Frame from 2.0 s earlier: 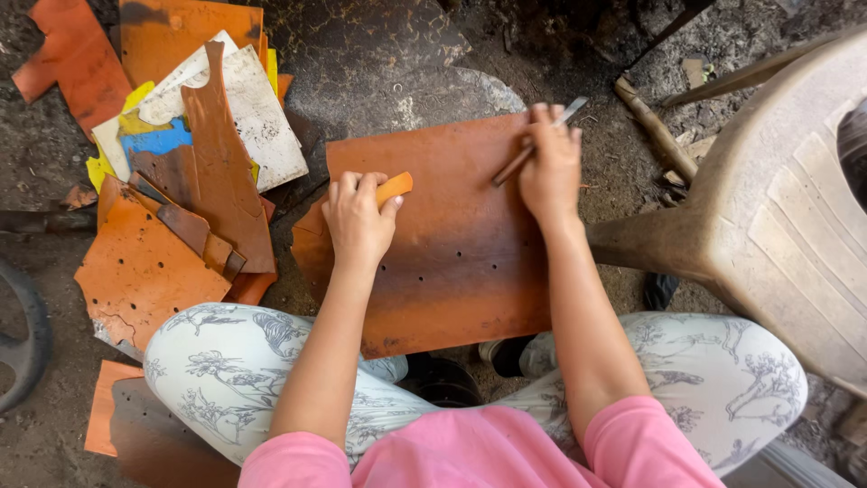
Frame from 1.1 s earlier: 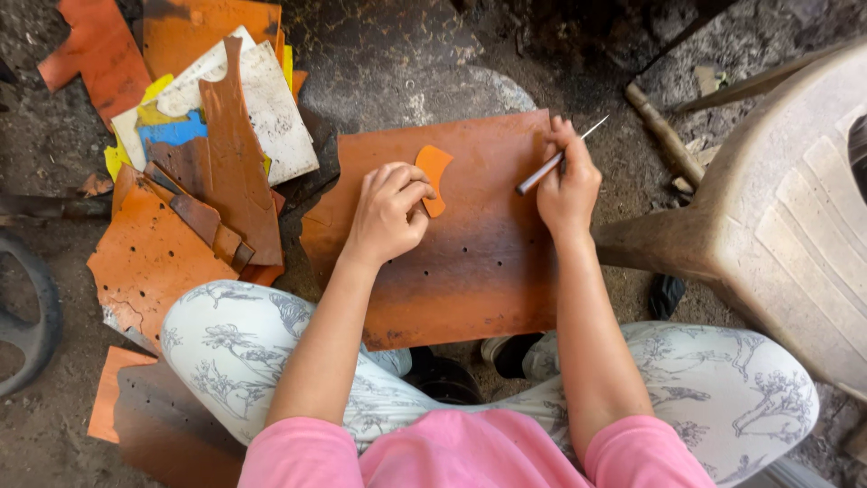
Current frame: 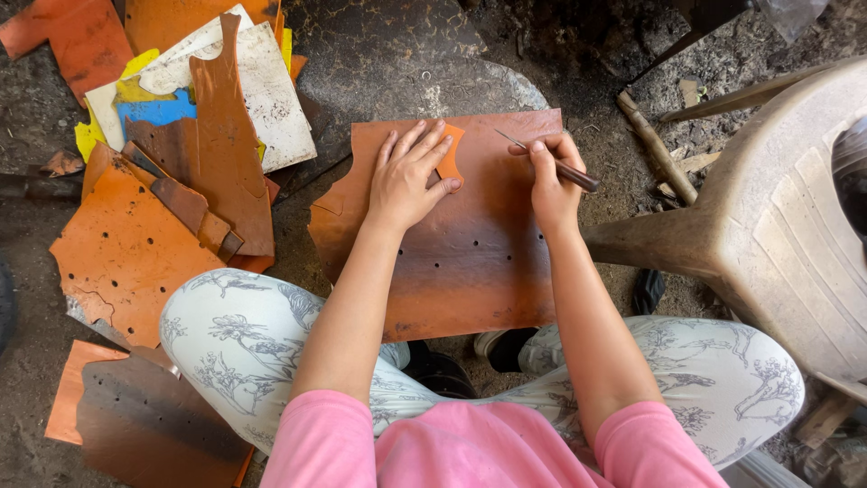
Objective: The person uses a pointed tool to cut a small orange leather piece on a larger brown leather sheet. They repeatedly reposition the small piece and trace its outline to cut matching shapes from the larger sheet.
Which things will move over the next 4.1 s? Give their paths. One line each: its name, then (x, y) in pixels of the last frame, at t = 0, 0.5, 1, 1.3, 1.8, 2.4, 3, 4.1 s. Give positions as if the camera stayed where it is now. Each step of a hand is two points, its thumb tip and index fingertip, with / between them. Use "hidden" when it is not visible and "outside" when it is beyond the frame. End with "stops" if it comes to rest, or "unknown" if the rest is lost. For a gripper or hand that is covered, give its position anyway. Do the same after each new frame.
wooden-handled pointed tool: (558, 167) (529, 134) (509, 116) (498, 113) (520, 123) (500, 174) (519, 189) (512, 217)
right hand: (536, 145)/(532, 149) (499, 126)/(503, 123) (474, 107)/(488, 118) (466, 107)/(479, 118) (490, 122)/(502, 131) (480, 153)/(491, 166) (490, 179)/(501, 189) (490, 190)/(495, 202)

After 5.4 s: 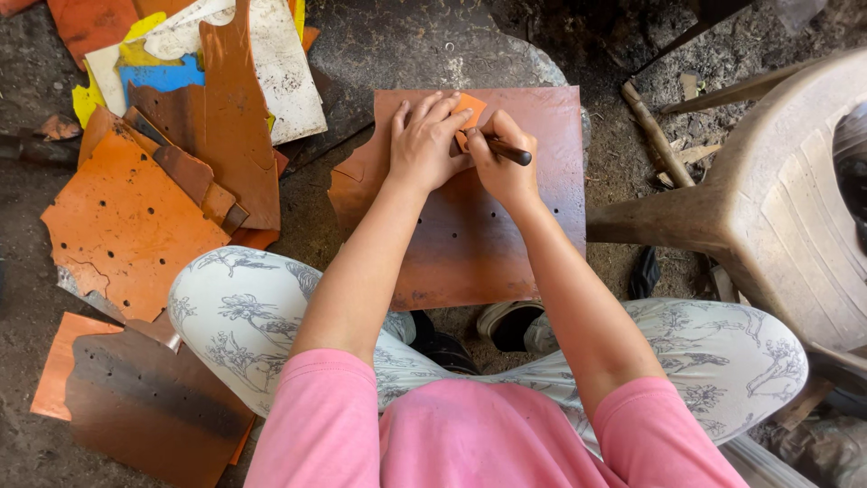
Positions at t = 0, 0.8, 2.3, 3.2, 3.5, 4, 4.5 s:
small orange template piece: (466, 118) (467, 120) (471, 126) (470, 116) (468, 116) (467, 102) (442, 136)
wooden-handled pointed tool: (500, 146) (509, 143) (491, 65) (499, 41) (527, 53) (532, 128) (456, 185)
left hand: (469, 159)/(467, 113) (467, 163)/(468, 117) (501, 143)/(490, 116) (498, 148)/(490, 133) (483, 146)/(483, 132) (476, 133)/(480, 110) (424, 159)/(438, 135)
right hand: (475, 129)/(485, 140) (483, 141)/(493, 147) (457, 94)/(482, 94) (467, 61)/(488, 65) (488, 67)/(508, 75) (509, 94)/(510, 100) (455, 175)/(461, 171)

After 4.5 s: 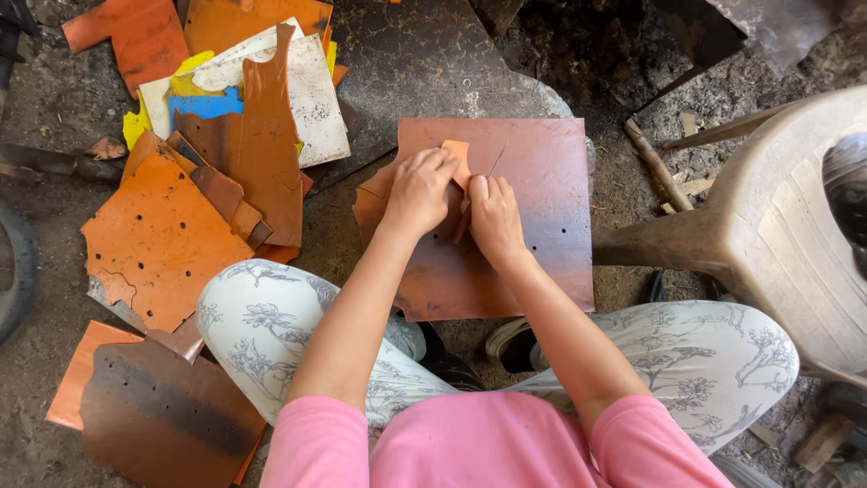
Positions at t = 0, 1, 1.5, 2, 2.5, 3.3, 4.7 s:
small orange template piece: (458, 161) (392, 155) (448, 150) (447, 162) (445, 160) (446, 159) (453, 157)
wooden-handled pointed tool: (470, 206) (518, 128) (526, 165) (551, 162) (572, 161) (560, 138) (490, 111)
left hand: (441, 182)/(454, 160) (395, 152)/(382, 146) (439, 159)/(448, 155) (463, 188)/(442, 144) (453, 190)/(444, 144) (454, 192)/(447, 144) (458, 190)/(453, 144)
right hand: (469, 197)/(475, 193) (516, 119)/(516, 88) (530, 142)/(542, 118) (551, 139)/(556, 143) (574, 136)/(570, 141) (535, 116)/(527, 126) (466, 114)/(471, 117)

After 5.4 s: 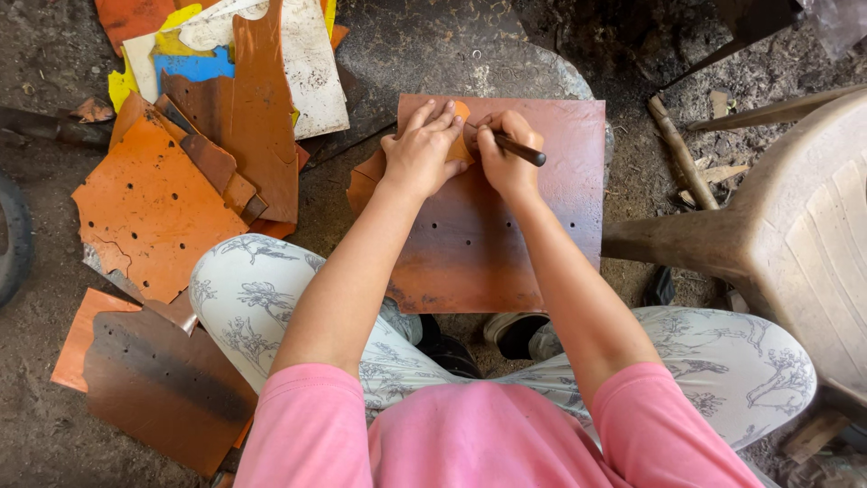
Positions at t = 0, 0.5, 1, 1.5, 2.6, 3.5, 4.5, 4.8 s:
small orange template piece: (458, 136) (461, 134) (461, 133) (463, 133) (459, 136) (459, 138) (466, 141) (472, 156)
wooden-handled pointed tool: (512, 146) (526, 158) (528, 138) (512, 145) (531, 178) (536, 172) (483, 74) (453, 107)
left hand: (461, 172)/(460, 119) (463, 169)/(461, 117) (464, 171)/(463, 119) (465, 172)/(463, 119) (460, 166)/(460, 119) (460, 165)/(460, 121) (517, 133)/(488, 113) (514, 150)/(497, 125)
right hand: (487, 127)/(490, 133) (498, 152)/(497, 155) (493, 116)/(499, 126) (488, 119)/(494, 132) (496, 162)/(501, 170) (497, 159)/(501, 167) (443, 87)/(461, 103) (437, 142)/(451, 143)

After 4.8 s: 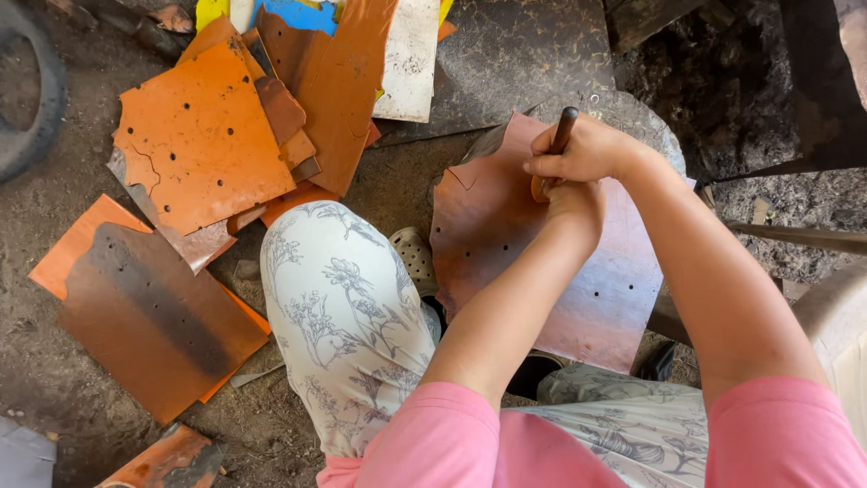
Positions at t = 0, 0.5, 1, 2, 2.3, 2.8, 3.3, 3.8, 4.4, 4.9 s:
small orange template piece: (539, 188) (540, 190) (541, 168) (560, 164) (547, 169) (553, 190) (524, 155) (527, 155) (530, 159) (533, 160)
wooden-handled pointed tool: (559, 141) (556, 144) (590, 98) (564, 201) (560, 208) (594, 238) (612, 241) (612, 243) (626, 182) (605, 129)
large brown perforated sheet: (553, 244) (553, 244) (553, 244) (568, 244) (580, 242) stops
left hand: (583, 196)/(574, 167) (570, 195)/(569, 172) (550, 192)/(559, 173) (463, 183)/(461, 151) (470, 195)/(473, 156) (519, 186)/(550, 169) (514, 175)/(500, 138) (518, 193)/(531, 142) (519, 194)/(533, 147) (518, 195)/(535, 148)
right hand: (531, 169)/(543, 173) (528, 170)/(541, 177) (560, 115)/(577, 120) (543, 194)/(563, 188) (540, 198)/(560, 193) (578, 207)/(587, 217) (599, 215)/(616, 228) (602, 216)/(616, 226) (605, 160)/(614, 164) (578, 103)/(584, 129)

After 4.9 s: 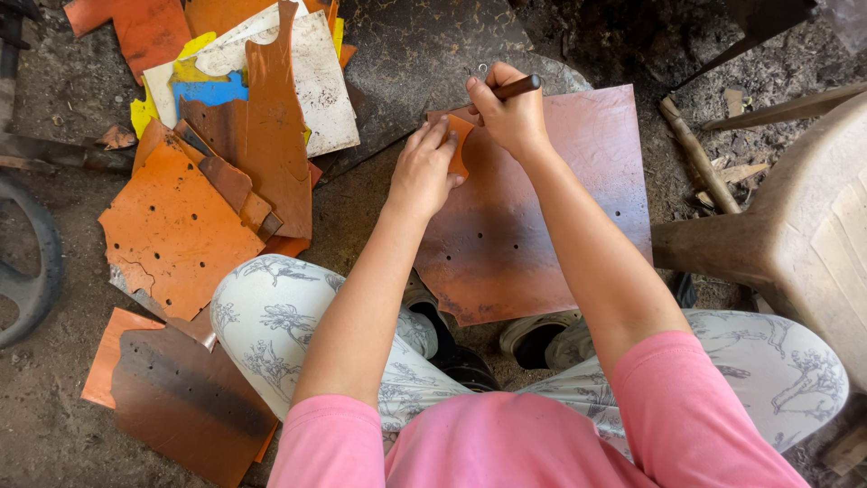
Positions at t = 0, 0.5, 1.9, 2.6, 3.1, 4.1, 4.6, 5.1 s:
small orange template piece: (457, 145) (457, 144) (461, 141) (459, 142) (457, 142) (461, 156) (473, 130) (466, 140)
wooden-handled pointed tool: (504, 92) (510, 96) (518, 186) (513, 194) (530, 162) (502, 222) (481, 180) (501, 182)
left hand: (456, 183)/(454, 133) (453, 183)/(453, 132) (457, 177)/(454, 129) (455, 177)/(455, 127) (452, 179)/(454, 129) (452, 151)/(446, 142) (456, 137)/(454, 131) (452, 151)/(458, 136)
right hand: (469, 79)/(486, 100) (477, 93)/(498, 109) (490, 168)/(505, 182) (481, 176)/(493, 192) (493, 154)/(508, 169) (475, 187)/(487, 198) (456, 151)/(471, 171) (474, 169)/(493, 182)

